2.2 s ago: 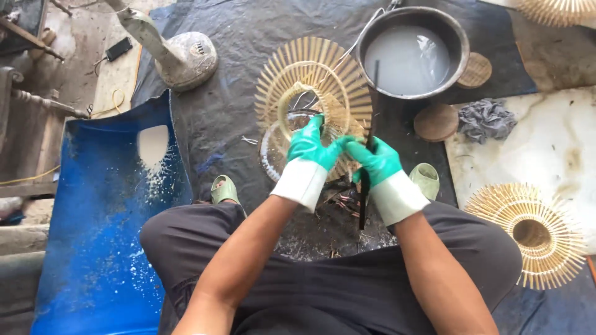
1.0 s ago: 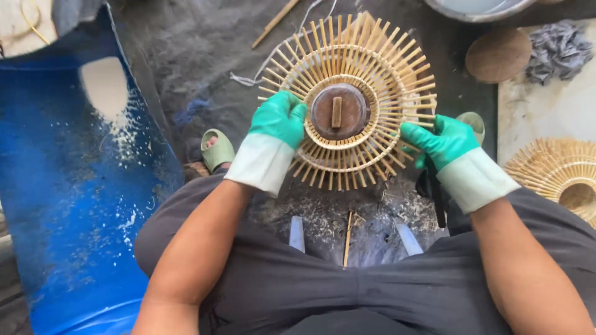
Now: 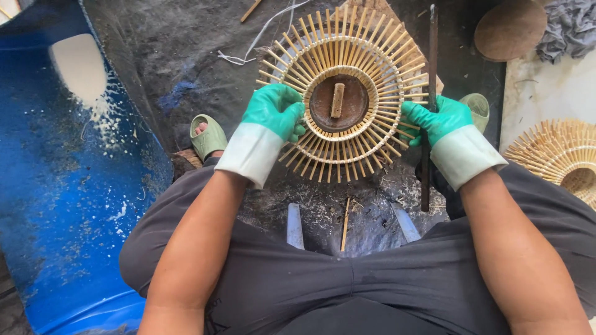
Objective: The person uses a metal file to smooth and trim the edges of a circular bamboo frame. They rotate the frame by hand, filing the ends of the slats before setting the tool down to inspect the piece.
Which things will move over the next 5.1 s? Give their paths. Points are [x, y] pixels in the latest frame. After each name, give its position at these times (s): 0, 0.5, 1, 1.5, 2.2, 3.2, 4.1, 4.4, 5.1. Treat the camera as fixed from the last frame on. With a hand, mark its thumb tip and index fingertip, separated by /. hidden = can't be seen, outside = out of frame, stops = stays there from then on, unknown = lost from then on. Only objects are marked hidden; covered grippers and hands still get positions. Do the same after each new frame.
circular bamboo slat frame: [341, 95] [344, 89] [349, 83] [351, 99] [353, 101] [339, 98] [336, 112] [337, 107] [339, 118]
long dark metal file: [429, 108] [435, 104] [443, 109] [426, 132] hidden [408, 102] stops
brown disc with wooden block handle: [337, 101] [337, 101] [348, 90] [355, 99] [351, 108] [339, 106] [335, 117] [337, 115] [339, 125]
left hand: [303, 105]/[303, 101] [327, 106]/[327, 82] [355, 113]/[354, 73] [354, 111]/[363, 89] [311, 110]/[310, 98] [310, 90]/[324, 66] [302, 98]/[309, 78] [301, 111]/[305, 82] [301, 116]/[301, 100]
right hand: [407, 106]/[405, 104] [409, 99]/[410, 97] [416, 91]/[420, 83] [410, 112]/[408, 113] [429, 107]/[423, 100] [365, 83]/[379, 97] [376, 71]/[392, 85] [369, 95]/[378, 120] [362, 79]/[385, 94]

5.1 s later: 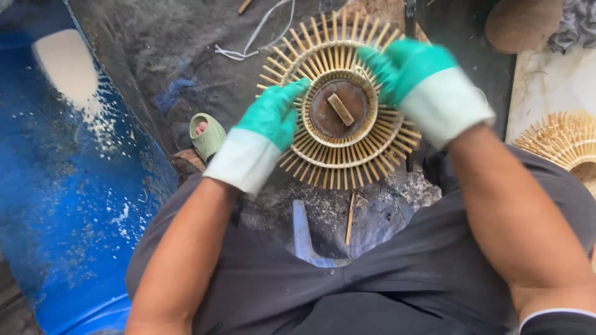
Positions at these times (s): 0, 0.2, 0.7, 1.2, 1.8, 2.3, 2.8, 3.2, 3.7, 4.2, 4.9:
circular bamboo slat frame: [339, 100] [345, 92] [343, 92] [344, 85] [342, 81] [348, 82] [350, 81] [350, 79] [348, 85] [344, 74] [346, 75]
long dark metal file: [410, 149] [410, 149] [410, 149] [410, 149] [410, 149] [453, 61] outside [546, 235] [471, 209] [472, 231] [478, 227]
brown disc with wooden block handle: [340, 109] [339, 100] [340, 100] [351, 93] [349, 90] [356, 94] [359, 85] [359, 85] [357, 91] [357, 82] [358, 82]
left hand: [298, 98]/[298, 80] [286, 99]/[298, 85] [301, 86]/[307, 62] [356, 121]/[343, 71] [341, 107]/[345, 70] [341, 106]/[355, 72] [346, 92]/[351, 62] [350, 109]/[353, 56] [341, 97]/[359, 61] [340, 90]/[353, 54] [342, 89]/[360, 53]
right hand: [365, 59]/[390, 75] [435, 8]/[429, 45] [418, 44]/[416, 80] [420, 100]/[429, 93] [424, 94]/[424, 84] [424, 81]/[424, 76] outside/[562, 103] [474, 174]/[467, 139] [430, 161]/[415, 141] [447, 182]/[430, 161] [443, 176]/[427, 154]

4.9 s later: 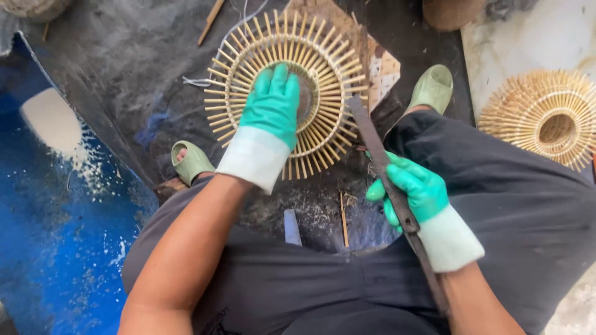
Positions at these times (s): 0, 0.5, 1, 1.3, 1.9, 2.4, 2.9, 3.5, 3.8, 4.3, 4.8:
circular bamboo slat frame: [287, 93] [291, 94] [294, 95] [293, 87] [292, 88] [294, 88] [294, 94] [298, 89] [292, 95] [301, 87] [294, 88]
long dark metal file: [398, 200] [404, 183] [384, 182] [395, 178] [401, 182] [399, 188] [376, 190] [398, 199] [395, 201] [376, 188] [386, 224]
brown disc with wooden block handle: [300, 97] [297, 96] [302, 99] [304, 94] [306, 93] [306, 94] [307, 101] [312, 95] [309, 102] [312, 91] [307, 89]
left hand: [287, 106]/[293, 71] [299, 119]/[288, 74] [294, 111]/[291, 77] [294, 110]/[297, 81] [296, 120]/[300, 93] [303, 119]/[298, 76] [307, 117]/[291, 70] [295, 103]/[294, 71] [294, 108]/[300, 78] [300, 101]/[292, 75] [311, 112]/[287, 78]
right hand: [397, 164]/[380, 147] [408, 156]/[393, 138] [379, 151]/[368, 134] [395, 154]/[380, 137] [400, 160]/[383, 146] [400, 162]/[388, 143] [375, 157]/[364, 146] [398, 168]/[381, 156] [399, 165]/[383, 150] [376, 153]/[364, 145] [391, 180]/[373, 167]

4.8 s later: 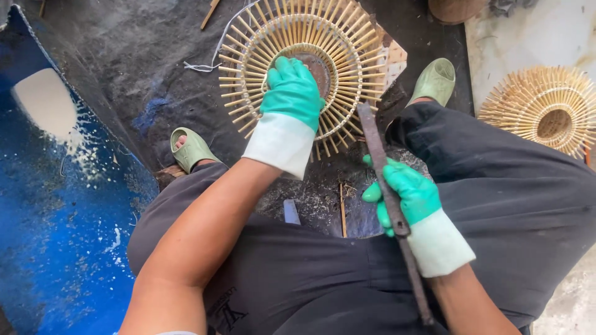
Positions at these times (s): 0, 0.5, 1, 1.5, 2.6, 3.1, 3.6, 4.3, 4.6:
long dark metal file: [394, 209] [401, 205] [385, 178] [407, 167] [383, 175] [395, 156] [396, 165] [399, 189] [399, 172]
brown disc with wooden block handle: [316, 76] [315, 84] [315, 88] [318, 90] [316, 87] [316, 88] [315, 87] [313, 87] [316, 83]
left hand: [319, 100]/[296, 64] [304, 90]/[295, 63] [308, 96]/[299, 71] [303, 96]/[305, 68] [310, 103]/[301, 62] [302, 95]/[301, 60] stops
right hand: [399, 168]/[381, 155] [403, 163]/[386, 151] [385, 135]/[372, 126] [409, 136]/[393, 124] [386, 135]/[373, 125] [399, 130]/[384, 117] [396, 135]/[382, 125] [401, 151]/[383, 139] [400, 146]/[383, 134]

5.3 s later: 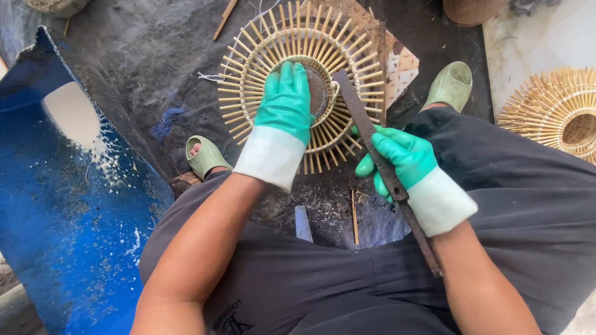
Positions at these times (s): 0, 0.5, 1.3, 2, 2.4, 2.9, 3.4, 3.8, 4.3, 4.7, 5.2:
circular bamboo slat frame: [301, 87] [297, 92] [296, 94] [306, 80] [309, 91] [309, 92] [298, 98] [298, 94] [301, 105] [300, 103] [295, 104]
long dark metal file: [386, 172] [381, 177] [400, 187] [384, 168] [409, 91] [331, 56] stops
brown disc with wooden block handle: [313, 93] [310, 99] [311, 102] [317, 86] [310, 98] [308, 100] [298, 108] [299, 103] [298, 113] stops
left hand: [310, 115]/[297, 66] [299, 107]/[301, 69] [298, 104]/[315, 73] [303, 98]/[302, 68] [270, 101]/[267, 84] [276, 98]/[269, 83] [271, 93]/[265, 86] [268, 99]/[260, 89] [283, 129]/[267, 125] [267, 120]/[264, 120] [274, 101]/[262, 107]
right hand: [387, 134]/[374, 124] [381, 139]/[368, 131] [404, 145]/[385, 137] [383, 135]/[371, 127] [405, 79]/[411, 65] [381, 42]/[382, 50] [304, 70]/[325, 82] [300, 63]/[326, 75] [312, 87]/[333, 82] [309, 88]/[326, 80] [286, 74]/[309, 73]

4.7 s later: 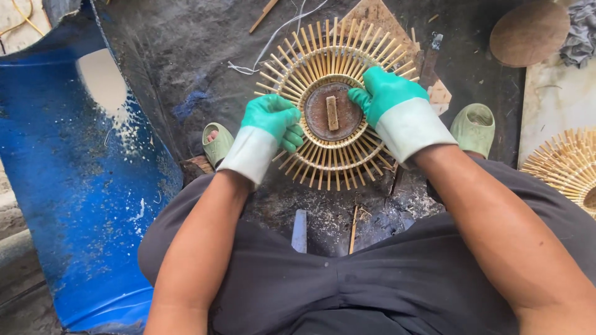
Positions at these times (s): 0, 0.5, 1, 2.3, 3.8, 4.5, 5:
circular bamboo slat frame: [337, 104] [333, 104] [332, 107] [319, 104] [328, 104] stops
left hand: [298, 112]/[294, 111] [310, 94]/[295, 96] [305, 99]/[294, 104] [314, 109]/[306, 68] [309, 125]/[305, 74] [291, 94]/[295, 73] [304, 99]/[308, 70]
right hand: [353, 93]/[372, 88] [334, 73]/[357, 77] [334, 76]/[356, 78] [344, 89]/[362, 112] [341, 84]/[361, 98] [377, 63]/[391, 102] [355, 99]/[372, 133]

